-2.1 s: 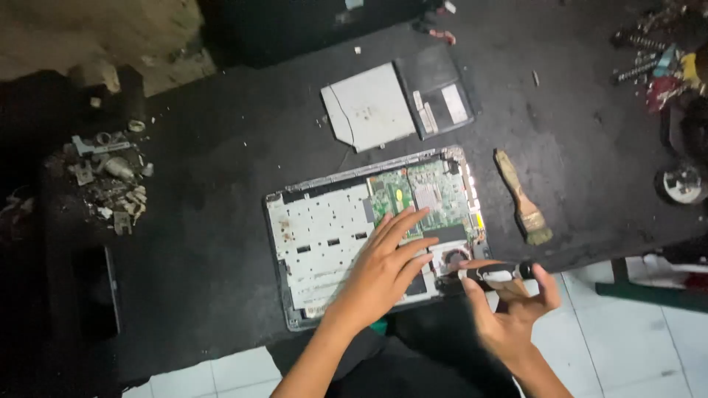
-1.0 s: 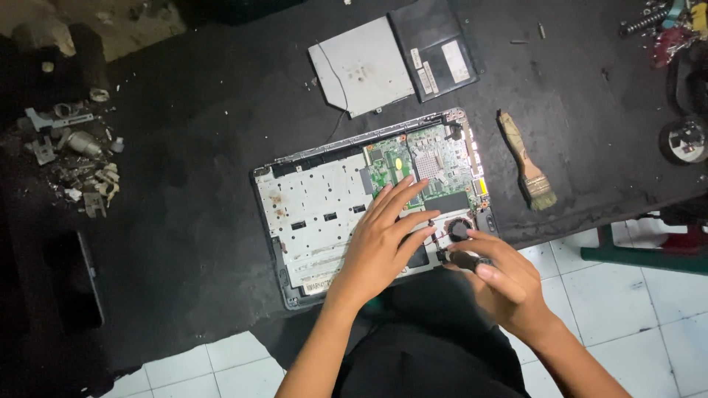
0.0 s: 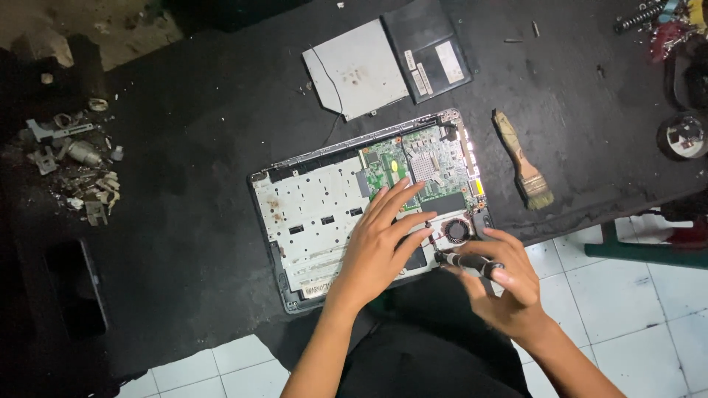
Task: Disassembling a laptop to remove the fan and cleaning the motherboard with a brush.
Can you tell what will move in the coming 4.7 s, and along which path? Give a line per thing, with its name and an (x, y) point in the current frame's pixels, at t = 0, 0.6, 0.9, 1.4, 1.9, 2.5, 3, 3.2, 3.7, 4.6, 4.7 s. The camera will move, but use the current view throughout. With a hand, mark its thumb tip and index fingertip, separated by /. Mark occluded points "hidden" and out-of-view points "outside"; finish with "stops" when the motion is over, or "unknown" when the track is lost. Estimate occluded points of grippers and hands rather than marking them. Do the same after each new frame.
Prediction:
black and white screwdriver: (469, 262) (471, 263) (472, 270) (471, 268) (468, 266) (471, 269) (473, 266) (474, 261) (565, 235) (553, 262) (553, 263)
left hand: (428, 232)/(437, 214) (430, 233)/(438, 215) (429, 233)/(438, 215) (429, 233)/(436, 211) (429, 233)/(436, 214) (430, 233)/(439, 214) (431, 233)/(438, 216) (431, 233)/(438, 216) (422, 241)/(417, 225) (366, 88)/(367, 83) (364, 89)/(366, 80)
right hand: (456, 268)/(495, 270) (457, 266)/(496, 267) (465, 273)/(495, 278) (455, 272)/(497, 278) (446, 275)/(489, 269) (466, 275)/(496, 278) (468, 273)/(498, 274) (455, 266)/(507, 267) (519, 241)/(629, 223) (519, 265)/(607, 258) (521, 269)/(608, 261)

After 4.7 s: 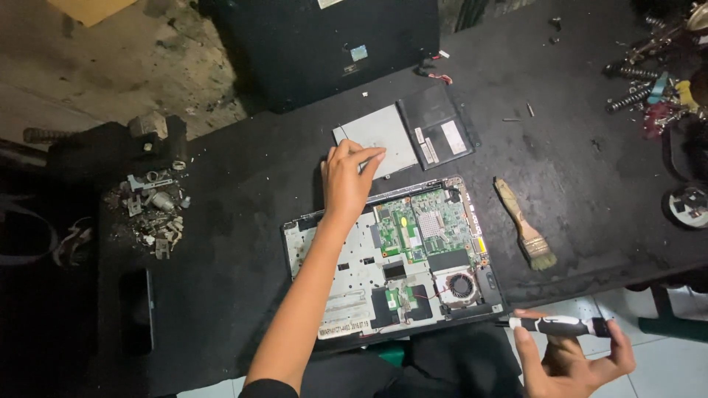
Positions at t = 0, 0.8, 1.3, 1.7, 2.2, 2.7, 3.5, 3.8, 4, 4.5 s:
black and white screwdriver: (556, 325) (573, 190) (538, 190) (534, 195) stops
wooden-handled paintbrush: (524, 227) (524, 227) (524, 227) (518, 218) (515, 249) (456, 279) (448, 293) (447, 285) (443, 290) (436, 291)
laptop cooling fan: (458, 286) (458, 286) (461, 289) (408, 263) (395, 266) stops
left hand: (381, 157)/(383, 150) (465, 293)/(450, 262) (460, 278)/(451, 273) (402, 247)/(414, 238) (399, 294)/(380, 244) (395, 294)/(383, 247) stops
right hand: (521, 327)/(607, 325) (562, 211)/(557, 191) (520, 213)/(538, 202) (508, 211)/(535, 213) (529, 245)/(513, 241) (465, 290)/(454, 270) (455, 290)/(443, 284) (457, 286)/(444, 282) (449, 290)/(439, 281) (440, 291)/(430, 279)

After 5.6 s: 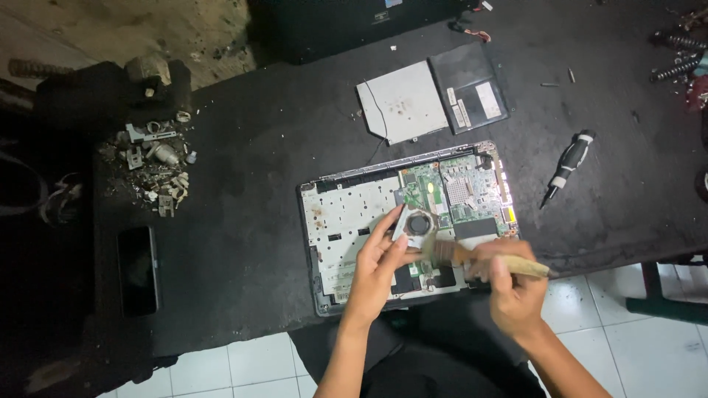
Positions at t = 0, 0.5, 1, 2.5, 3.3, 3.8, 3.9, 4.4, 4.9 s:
wooden-handled paintbrush: (483, 260) (503, 242) (497, 252) (493, 255) (462, 265) (463, 241) (466, 245) (475, 289) (484, 296)
laptop cooling fan: (417, 226) (420, 228) (423, 232) (423, 234) (427, 235) (395, 252) (391, 252) (409, 262) (401, 268)
left hand: (405, 239)/(400, 206) (406, 242)/(404, 208) (411, 244)/(413, 212) (427, 259)/(416, 215) (413, 266)/(417, 212) (386, 237)/(400, 234) (381, 236)/(398, 227) (344, 241)/(443, 232) (338, 249)/(436, 232)
right hand: (496, 257)/(481, 259) (513, 249)/(504, 235) (505, 259)/(498, 248) (502, 253)/(489, 249) (466, 263)/(451, 257) (476, 238)/(457, 240) (485, 238)/(463, 241) (478, 294)/(461, 285) (493, 299)/(478, 286)

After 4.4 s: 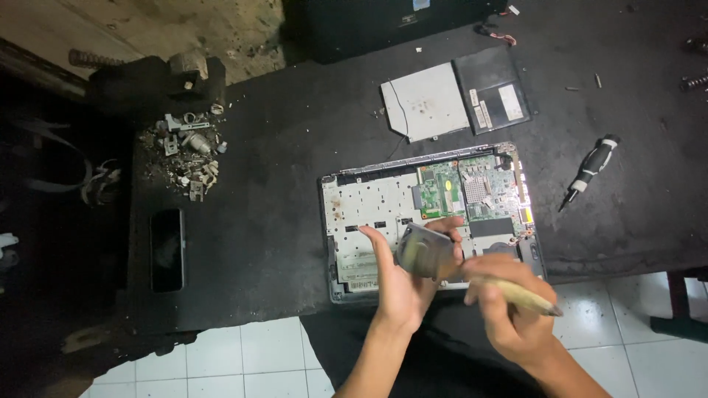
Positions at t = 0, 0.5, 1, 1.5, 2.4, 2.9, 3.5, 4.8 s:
wooden-handled paintbrush: (487, 279) (495, 286) (492, 298) (502, 271) (529, 302) (508, 270) (508, 252) (508, 255)
laptop cooling fan: (423, 251) (414, 256) (410, 255) (406, 249) (410, 242) (461, 256) (464, 245) (464, 245)
left hand: (362, 227)/(458, 225) (355, 235)/(451, 224) (352, 236)/(440, 214) (357, 235)/(419, 225) (371, 238)/(414, 233) (397, 339)/(424, 307) (184, 237)/(141, 227) (184, 242)/(138, 250)
right hand: (489, 284)/(473, 275) (504, 289)/(489, 277) (500, 294)/(483, 287) (521, 281)/(508, 263) (547, 289)/(525, 298) (482, 266)/(493, 259) (480, 251)/(483, 259) (480, 253)/(482, 252)

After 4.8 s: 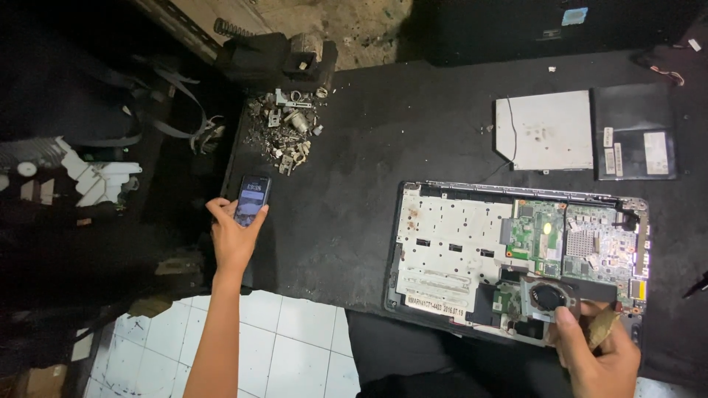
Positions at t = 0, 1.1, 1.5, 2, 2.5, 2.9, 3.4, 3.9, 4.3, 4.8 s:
wooden-handled paintbrush: (600, 327) (599, 326) (596, 327) (595, 326) (595, 326) (595, 326) (595, 325) (611, 326) (610, 346) outside
laptop cooling fan: (547, 297) (544, 298) (543, 297) (543, 297) (543, 298) (544, 297) (543, 297) (556, 296) (544, 324) (529, 307)
left hand: (266, 210)/(230, 207) (266, 210)/(231, 208) (266, 210)/(230, 208) (266, 210)/(231, 208) (266, 210)/(231, 208) (266, 211)/(231, 208) (265, 211)/(231, 208) (272, 215)/(233, 198) (505, 341)/(531, 297) (534, 338)/(540, 305)
right hand: (564, 313)/(567, 312) (561, 312)/(567, 312) (560, 312)/(563, 315) (559, 311)/(563, 311) (560, 312)/(560, 314) (559, 312)/(562, 313) (559, 311)/(564, 312) (575, 311)/(584, 340) (574, 335)/(565, 350) outside/(693, 371)

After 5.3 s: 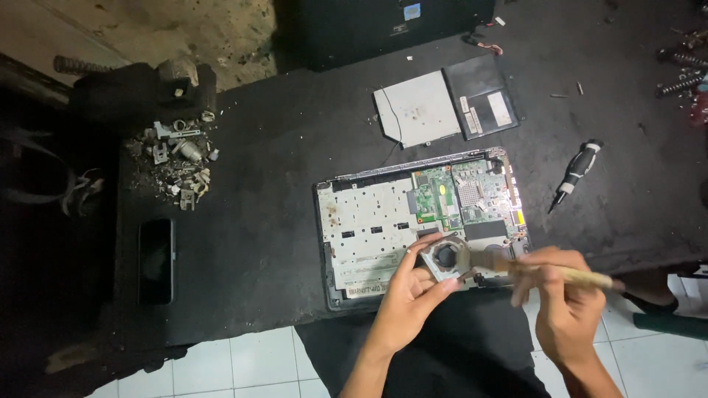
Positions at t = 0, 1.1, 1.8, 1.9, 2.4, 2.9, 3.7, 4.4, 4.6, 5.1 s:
wooden-handled paintbrush: (533, 269) (526, 280) (568, 283) (553, 266) (536, 301) (537, 294) (511, 306) (495, 304) (555, 278) (535, 294)
left hand: (456, 282)/(445, 236) (461, 285)/(449, 236) (455, 273)/(452, 246) (456, 270)/(452, 244) (451, 256)/(454, 247) (457, 256)/(457, 232) (447, 259)/(442, 253) (448, 262)/(443, 259) (445, 267)/(441, 258) (446, 266)/(445, 268)
right hand: (544, 264)/(524, 263) (544, 272)/(521, 269) (588, 266)/(569, 281) (572, 265)/(549, 260) (560, 296)/(532, 295) (548, 297)/(533, 283) (509, 315)/(499, 295) (492, 304)/(486, 301) (563, 281)/(555, 269) (520, 305)/(536, 283)

